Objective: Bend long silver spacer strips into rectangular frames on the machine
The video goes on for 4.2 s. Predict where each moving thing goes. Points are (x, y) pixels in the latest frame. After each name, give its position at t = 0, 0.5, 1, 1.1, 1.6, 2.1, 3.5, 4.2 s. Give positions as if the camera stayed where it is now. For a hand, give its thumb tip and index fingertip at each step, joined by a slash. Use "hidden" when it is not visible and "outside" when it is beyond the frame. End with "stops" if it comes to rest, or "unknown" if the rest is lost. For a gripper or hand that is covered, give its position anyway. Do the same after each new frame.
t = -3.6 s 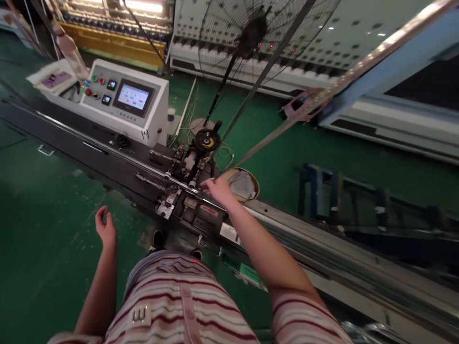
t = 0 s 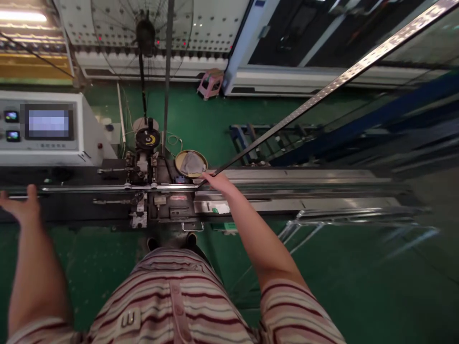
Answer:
long silver spacer frame: (194, 186) (145, 190) (103, 196) (104, 197) (193, 261) (253, 341) outside hidden
left hand: (37, 189)/outside (77, 256)/(70, 252) (62, 268)/(57, 263) (61, 273)/(56, 268) (115, 341)/(101, 329) outside outside unknown
right hand: (203, 174)/(200, 178) (145, 182)/(143, 185) (100, 183)/(98, 187) (103, 183)/(101, 187) (195, 246)/(189, 250) (242, 321)/(237, 316) outside unknown

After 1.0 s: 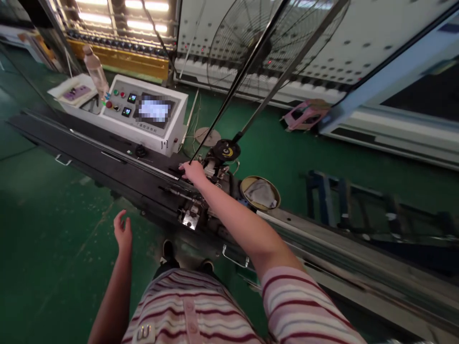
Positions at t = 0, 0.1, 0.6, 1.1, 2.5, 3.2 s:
long silver spacer frame: (179, 178) (183, 179) (256, 288) outside outside hidden
left hand: (129, 218)/(125, 212) (128, 221)/(124, 215) (168, 305)/(160, 286) unknown
right hand: (183, 165)/(178, 168) (188, 167)/(183, 169) (268, 276)/(255, 275) outside unknown

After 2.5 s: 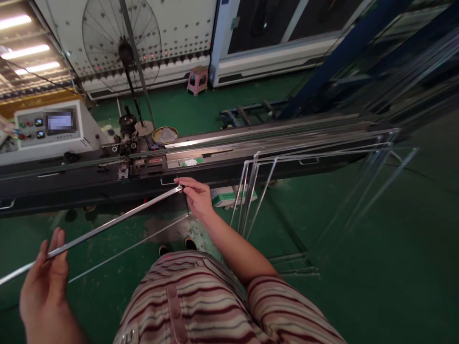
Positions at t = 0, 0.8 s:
left hand: (52, 258)/(45, 243) (44, 254)/(35, 240)
right hand: (183, 189)/(181, 183) (197, 167)/(183, 174)

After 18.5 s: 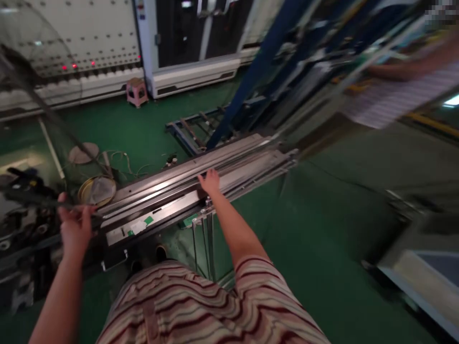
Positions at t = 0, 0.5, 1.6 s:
long silver spacer frame: (154, 199) (165, 193) (22, 255)
left hand: (96, 207)/(70, 196) (108, 201)/(96, 191) outside
right hand: (200, 176)/(210, 170) (208, 173)/(212, 173) (99, 224)/(114, 220)

